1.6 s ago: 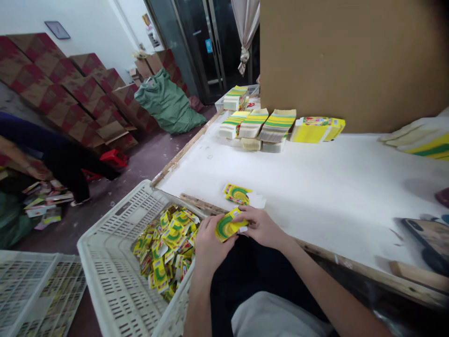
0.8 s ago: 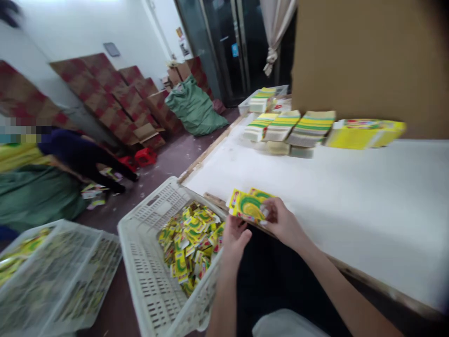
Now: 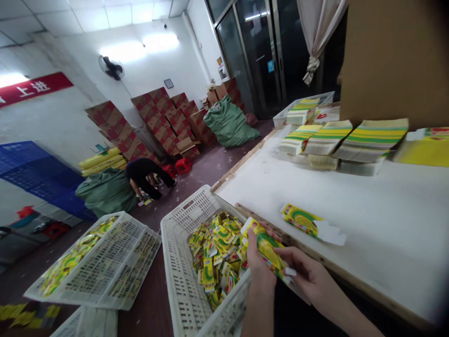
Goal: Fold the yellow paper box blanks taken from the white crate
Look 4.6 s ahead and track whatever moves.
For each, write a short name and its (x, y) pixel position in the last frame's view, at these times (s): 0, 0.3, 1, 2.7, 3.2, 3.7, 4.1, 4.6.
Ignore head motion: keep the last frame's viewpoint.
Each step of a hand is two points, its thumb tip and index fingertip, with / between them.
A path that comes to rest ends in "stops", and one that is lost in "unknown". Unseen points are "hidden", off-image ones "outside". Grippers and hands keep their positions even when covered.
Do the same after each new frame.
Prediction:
yellow paper box: (267, 249) (265, 255) (294, 233) (302, 262) (275, 257) (243, 244) hidden hidden
yellow paper box: (309, 223) (309, 223) (309, 223) (309, 223) (309, 223) (309, 223) (303, 220) (297, 218)
left hand: (250, 228)/(263, 229) (253, 229)/(262, 238) (274, 238)/(261, 229) (319, 288)/(287, 234) (254, 235)/(257, 231) (241, 233)/(229, 227) (250, 233)/(232, 222) (279, 242)/(269, 231)
right hand: (282, 269)/(272, 253) (276, 278)/(264, 256) (314, 246)/(302, 237) unknown

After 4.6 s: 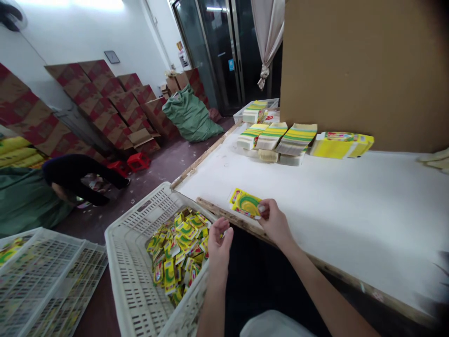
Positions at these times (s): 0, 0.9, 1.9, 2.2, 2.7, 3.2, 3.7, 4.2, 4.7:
yellow paper box: (247, 204) (228, 237) (254, 232) (257, 239) (250, 229) (233, 241) (234, 239) (209, 237) hidden
left hand: (231, 228)/(224, 220) (210, 227)/(223, 223) (262, 251)/(250, 224) (259, 253)/(252, 226) (254, 242)/(237, 220) (211, 230)/(212, 227) (214, 225)/(213, 225) (204, 224)/(197, 224) (228, 227)/(218, 219)
right hand: (258, 217)/(259, 207) (237, 253)/(231, 238) (260, 229)/(266, 201) (253, 230)/(247, 212) (261, 232)/(253, 213) (253, 249)/(240, 240) (252, 250)/(239, 242) (248, 236)/(245, 213) (260, 218)/(257, 205)

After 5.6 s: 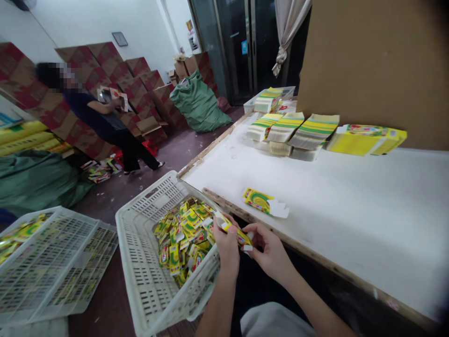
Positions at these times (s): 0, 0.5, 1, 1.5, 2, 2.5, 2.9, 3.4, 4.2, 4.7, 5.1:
yellow paper box: (234, 231) (240, 232) (245, 228) (246, 221) (255, 229) (254, 227) (261, 238) (259, 235) (256, 231) stops
left hand: (232, 223)/(229, 222) (219, 218)/(234, 217) (233, 221)/(242, 226) (248, 235)/(232, 210) (265, 240)/(257, 224) (265, 238)/(254, 214) (269, 254)/(261, 219) (266, 245)/(255, 224) (255, 241)/(251, 219) (256, 244)/(251, 220) (259, 248)/(255, 222)
right hand: (244, 248)/(242, 236) (251, 234)/(253, 234) (252, 235)/(259, 237) (268, 227)/(256, 223) (270, 229)/(271, 205) (263, 226)/(257, 205) (260, 230)/(251, 211) (258, 235)/(251, 213) (274, 235)/(256, 227) (274, 235)/(256, 226) (275, 237)/(259, 231)

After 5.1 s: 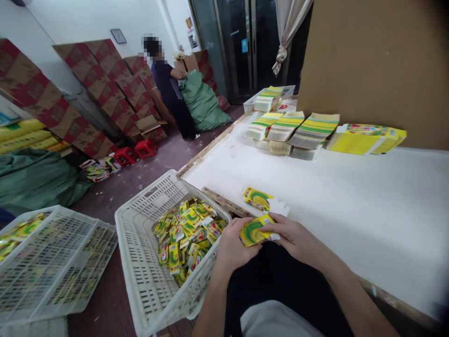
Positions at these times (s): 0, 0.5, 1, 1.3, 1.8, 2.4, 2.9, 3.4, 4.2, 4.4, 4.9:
yellow paper box: (257, 230) (258, 232) (254, 221) (251, 222) (247, 228) (245, 227) (251, 227) (255, 221) hidden hidden hidden
yellow paper box: (262, 200) (262, 200) (262, 200) (262, 200) (262, 200) (262, 200) (262, 200) (262, 200) (256, 198) (253, 198) (230, 234)
left hand: (260, 246)/(255, 220) (260, 249)/(255, 223) (249, 225)/(233, 209) (244, 221)/(236, 213) (241, 222)/(233, 216) (239, 220)/(231, 215) (243, 221)/(237, 217) (247, 222)/(240, 212) (236, 220)/(237, 218) (238, 218)/(237, 212) (218, 217)/(229, 216)
right hand: (276, 235)/(260, 229) (282, 237)/(264, 234) (276, 229)/(263, 217) (271, 227)/(257, 219) (272, 237)/(253, 230) (270, 236)/(252, 230) (256, 237)/(258, 208) (268, 217)/(264, 205) (272, 210)/(266, 201) (266, 214)/(266, 203) (247, 256)/(245, 237)

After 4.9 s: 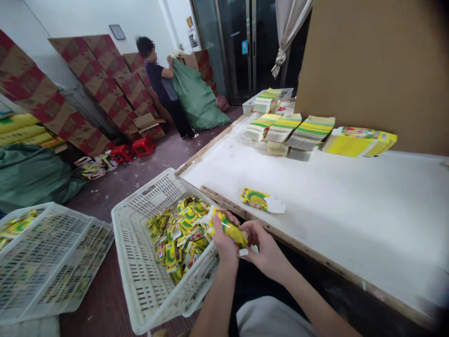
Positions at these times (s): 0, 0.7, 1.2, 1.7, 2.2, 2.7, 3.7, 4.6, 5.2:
yellow paper box: (229, 229) (243, 221) (247, 222) (250, 221) (246, 227) (257, 237) (251, 220) (258, 227) (257, 224)
left hand: (217, 214)/(228, 213) (240, 215)/(242, 214) (237, 217)/(244, 219) (237, 216)/(245, 223) (238, 215)/(240, 211) (262, 248)/(257, 237) (260, 231)/(251, 215) (263, 239)/(257, 221) (253, 234)/(250, 218)
right hand: (244, 252)/(242, 234) (254, 231)/(250, 223) (260, 227)/(256, 227) (258, 228)/(256, 229) (255, 232)/(249, 233) (269, 235)/(255, 236) (261, 225)/(254, 205) (253, 235)/(251, 206) (267, 230)/(252, 217)

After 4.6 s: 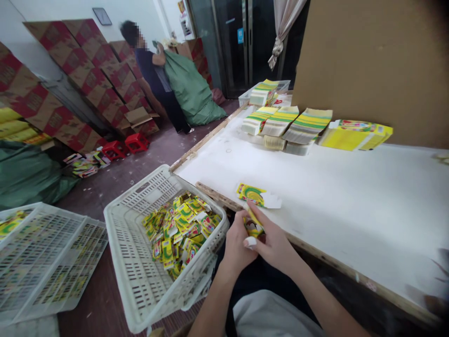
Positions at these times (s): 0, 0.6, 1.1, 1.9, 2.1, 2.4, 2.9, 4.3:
left hand: (258, 236)/(252, 217) (248, 231)/(245, 214) (250, 231)/(248, 214) (254, 233)/(248, 218) (255, 233)/(249, 218) (254, 235)/(250, 219) (253, 234)/(250, 219) (221, 214)/(216, 207)
right hand: (248, 233)/(246, 203) (263, 226)/(248, 214) (267, 227)/(250, 213) (269, 226)/(255, 224) (270, 227)/(256, 224) (270, 226)/(258, 226) (268, 228)/(254, 225) (262, 204)/(258, 198)

